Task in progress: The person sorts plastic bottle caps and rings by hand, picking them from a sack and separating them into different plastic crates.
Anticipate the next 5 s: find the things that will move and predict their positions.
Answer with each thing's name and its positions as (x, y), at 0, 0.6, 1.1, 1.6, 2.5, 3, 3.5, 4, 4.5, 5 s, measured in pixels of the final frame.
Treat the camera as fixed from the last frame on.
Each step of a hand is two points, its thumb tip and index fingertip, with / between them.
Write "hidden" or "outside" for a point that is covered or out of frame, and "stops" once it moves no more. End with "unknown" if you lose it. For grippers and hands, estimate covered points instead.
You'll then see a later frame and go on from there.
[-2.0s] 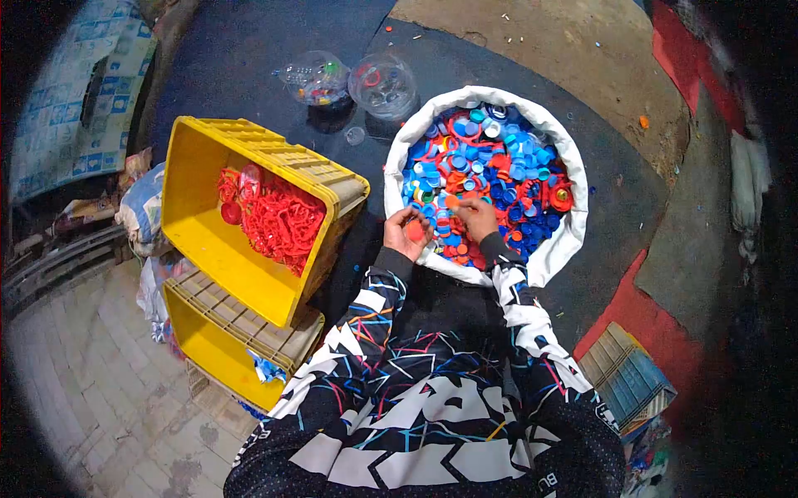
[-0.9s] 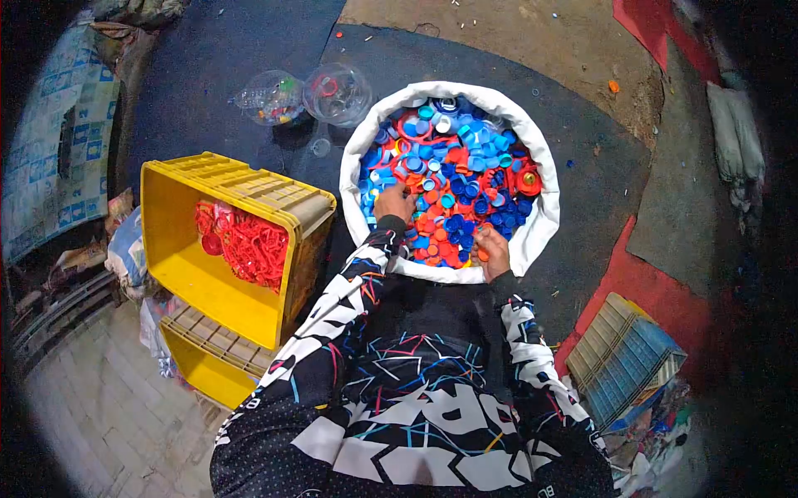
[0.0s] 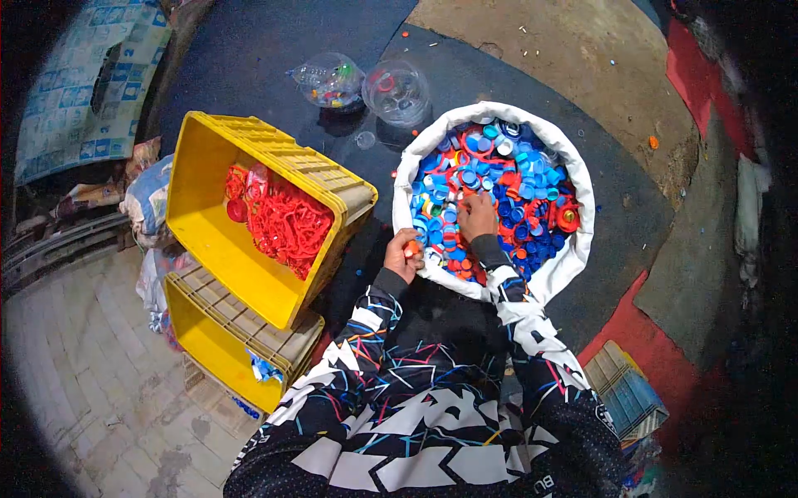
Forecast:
handful of red bottle caps: (411, 250) (431, 232) (449, 215) (324, 260) hidden hidden hidden hidden hidden hidden
handful of orange bottle caps: (465, 204) (519, 267) (521, 252) (412, 257) hidden hidden hidden hidden hidden hidden
red plastic ring with handle: (479, 146) (479, 146) (479, 146) (479, 146) (479, 146) (479, 146) (480, 146) (482, 156) (475, 184) (464, 204)
red plastic ring with handle: hidden hidden hidden hidden hidden hidden hidden (544, 208) (553, 215) (551, 225)
left hand: (413, 233)/(414, 238) (463, 196)/(446, 178) (449, 200)/(458, 198) (315, 264)/(323, 239) (263, 263)/(272, 271) (392, 226)/(398, 235) (471, 144)/(471, 149) (469, 160)/(465, 161) (459, 199)/(457, 183) (434, 216)/(427, 204)
right hand: (462, 204)/(468, 203) (521, 254)/(515, 249) (530, 239)/(517, 231) (417, 274)/(398, 236) (322, 283)/(324, 262) (488, 218)/(492, 210) (547, 250)/(551, 244) (527, 208)/(538, 211) (537, 216)/(541, 223) (557, 245)/(556, 236)

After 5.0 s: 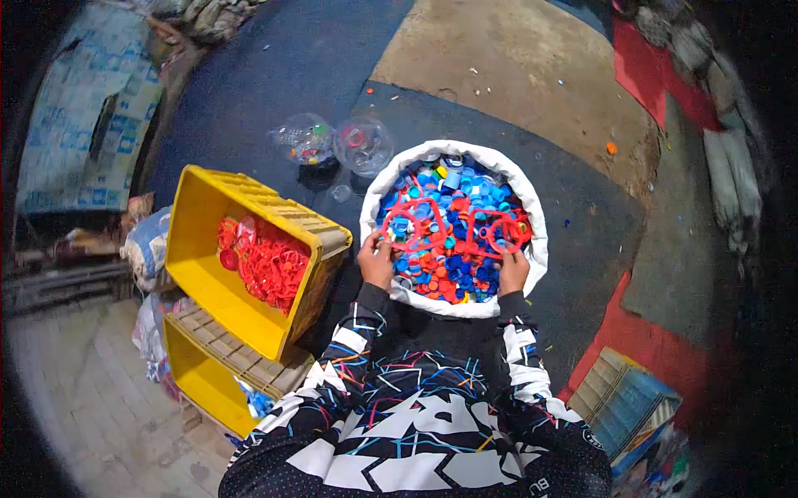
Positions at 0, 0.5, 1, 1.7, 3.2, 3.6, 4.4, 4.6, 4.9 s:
red plastic ring with handle: (413, 225) (348, 283) (271, 339) hidden hidden hidden hidden hidden hidden
red plastic ring with handle: (496, 233) (419, 248) (297, 315) hidden hidden hidden hidden hidden hidden
handful of blue and white caps: hidden hidden hidden hidden (437, 228) (457, 179) (428, 209) (442, 176) (453, 163)
handful of light blue caps: hidden hidden hidden hidden (500, 211) (517, 268) (500, 197) (500, 228) (503, 266)
left hand: (389, 238)/(384, 230) (335, 303)/(334, 295) (273, 351)/(272, 346) (274, 334)/(277, 332) (445, 228)/(442, 227) (462, 185)/(449, 171) (439, 209)/(432, 208) (450, 180)/(447, 165) (452, 169)/(448, 156)
right hand: (505, 249)/(504, 242) (439, 250)/(434, 247) (309, 312)/(307, 307) (337, 320)/(336, 308) (493, 211)/(499, 205) (528, 260)/(517, 255) (495, 201)/(507, 193) (495, 231)/(507, 229) (497, 268)/(507, 267)

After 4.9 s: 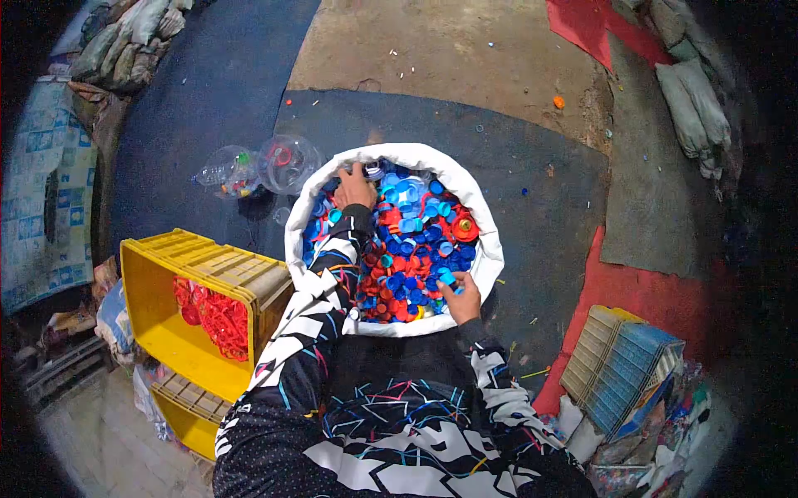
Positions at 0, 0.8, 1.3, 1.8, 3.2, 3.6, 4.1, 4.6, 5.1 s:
handful of blue and white caps: (367, 176) (351, 190) (281, 351) (226, 428) hidden hidden hidden hidden hidden
handful of light blue caps: (448, 279) (450, 285) (315, 342) (233, 425) hidden hidden hidden hidden hidden
handful of dark blue caps: hidden hidden hidden hidden hidden hidden (345, 259) (361, 208) (337, 284)
handful of dark blue caps: hidden hidden hidden hidden hidden (404, 283) (406, 283) (424, 312) (404, 251)
left hand: (368, 182)/(359, 169) (358, 198)/(350, 198) (271, 348)/(280, 340) (219, 427)/(221, 421) (221, 377)/(232, 384) (352, 327)/(355, 327) (357, 260)/(351, 255) (362, 214)/(361, 203) (338, 270)/(339, 271)
right hand: (440, 284)/(453, 278) (446, 279)/(447, 272) (313, 316)/(303, 340) (220, 412)/(229, 424) (317, 371)/(318, 359) (399, 288)/(410, 276) (403, 287)/(410, 274) (428, 312)/(424, 298) (398, 255)/(410, 243)

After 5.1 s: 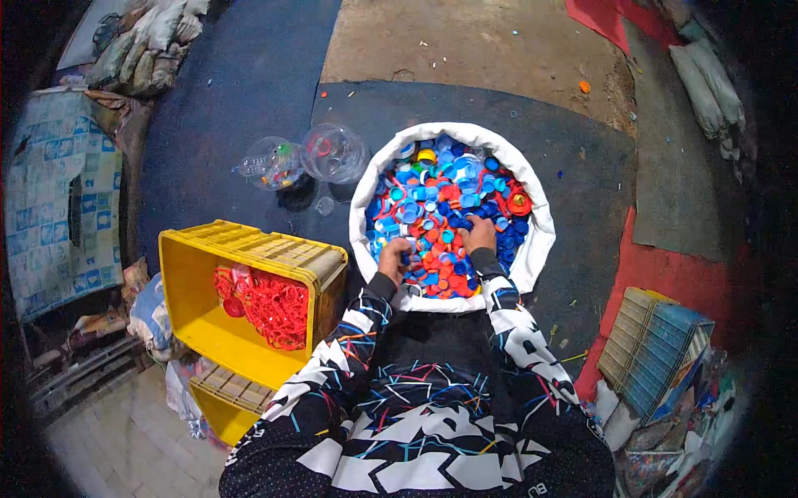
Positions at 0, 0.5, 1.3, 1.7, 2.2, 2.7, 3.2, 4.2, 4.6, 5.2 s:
handful of dark blue caps: (405, 258) (438, 203) (396, 287) (320, 381) (314, 485) outside outside hidden hidden hidden
handful of dark blue caps: (466, 225) (480, 252) (476, 273) (359, 364) (316, 480) outside outside hidden hidden hidden
left hand: (406, 243)/(407, 244) (451, 207)/(434, 202) (384, 271)/(390, 273) (309, 384)/(307, 367) (323, 488)/(308, 482) outside outside (340, 423)/(349, 421) (402, 370)/(407, 366) (396, 337)/(400, 335)
right hand: (461, 229)/(471, 217) (474, 246)/(478, 247) (489, 277)/(461, 248) (371, 368)/(339, 345) (318, 482)/(310, 477) outside outside (411, 373)/(408, 367) (442, 288)/(443, 280) (415, 279)/(426, 264)

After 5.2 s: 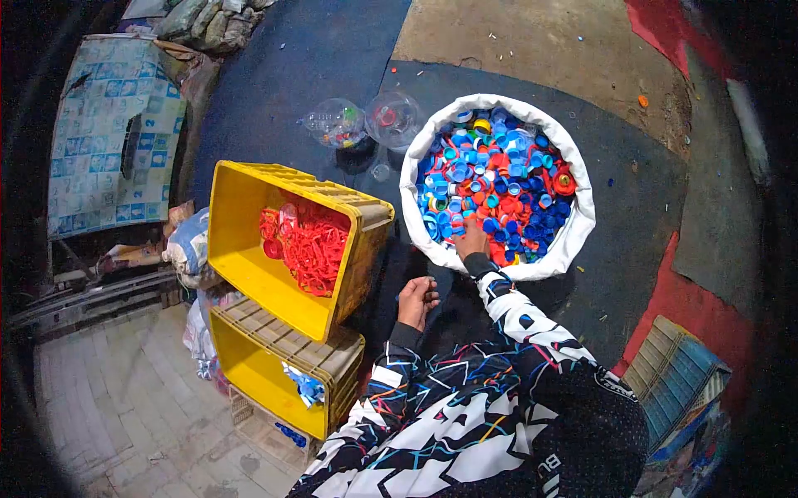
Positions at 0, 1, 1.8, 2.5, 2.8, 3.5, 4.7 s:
handful of blue and teal caps: hidden (436, 207) (426, 210) (487, 201) (490, 199) (488, 198) (353, 329)
handful of light blue caps: hidden (522, 246) (458, 206) (503, 243) (530, 258) (544, 258) (388, 302)
left hand: (426, 280)/(430, 280) (445, 226)/(447, 214) (430, 219)/(430, 204) (494, 211)/(478, 203) (501, 205)/(486, 200) (498, 196)/(481, 190) (340, 323)/(341, 316)
right hand: (455, 236)/(468, 224) (530, 230)/(526, 233) (459, 224)/(453, 215) (496, 245)/(506, 238) (525, 259)/(534, 253) (539, 260)/(547, 252) (400, 304)/(378, 282)

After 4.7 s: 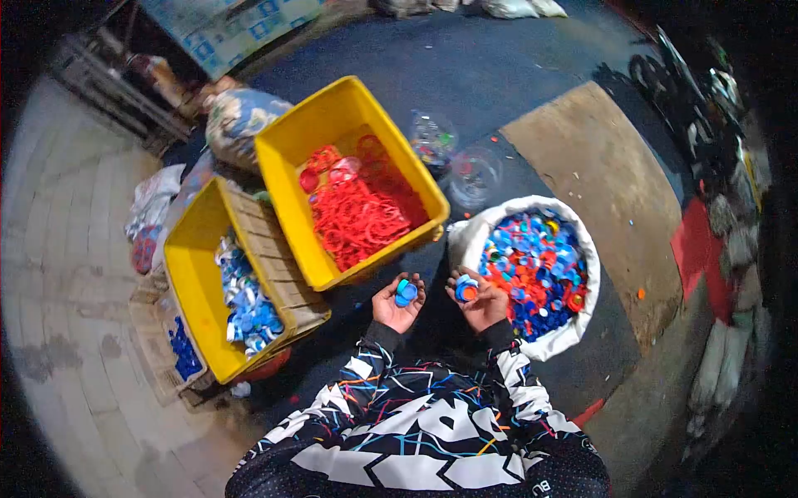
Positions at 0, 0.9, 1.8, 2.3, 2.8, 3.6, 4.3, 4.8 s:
handful of blue and teal caps: (405, 293) (233, 336) (236, 340) (222, 334) (231, 325) hidden hidden hidden
handful of light blue caps: (465, 289) (239, 311) (242, 317) (228, 303) hidden hidden hidden hidden
small orange bottle cap: (470, 294) (239, 316) (229, 322) (211, 323) (233, 299) hidden hidden hidden
left hand: (396, 281)/(405, 275) (239, 325)/(236, 324) (222, 327)/(230, 323) (208, 332)/(212, 324) (217, 322)/(224, 312) (259, 288)/(264, 288) (452, 278)/(454, 285) (510, 306)/(506, 307)
right hand: (479, 295)/(464, 269) (238, 291)/(234, 302) (242, 295)/(234, 307) (225, 310)/(219, 292) (232, 298)/(233, 296) (341, 253)/(350, 240) (514, 321)/(518, 319) (529, 302)/(541, 301)

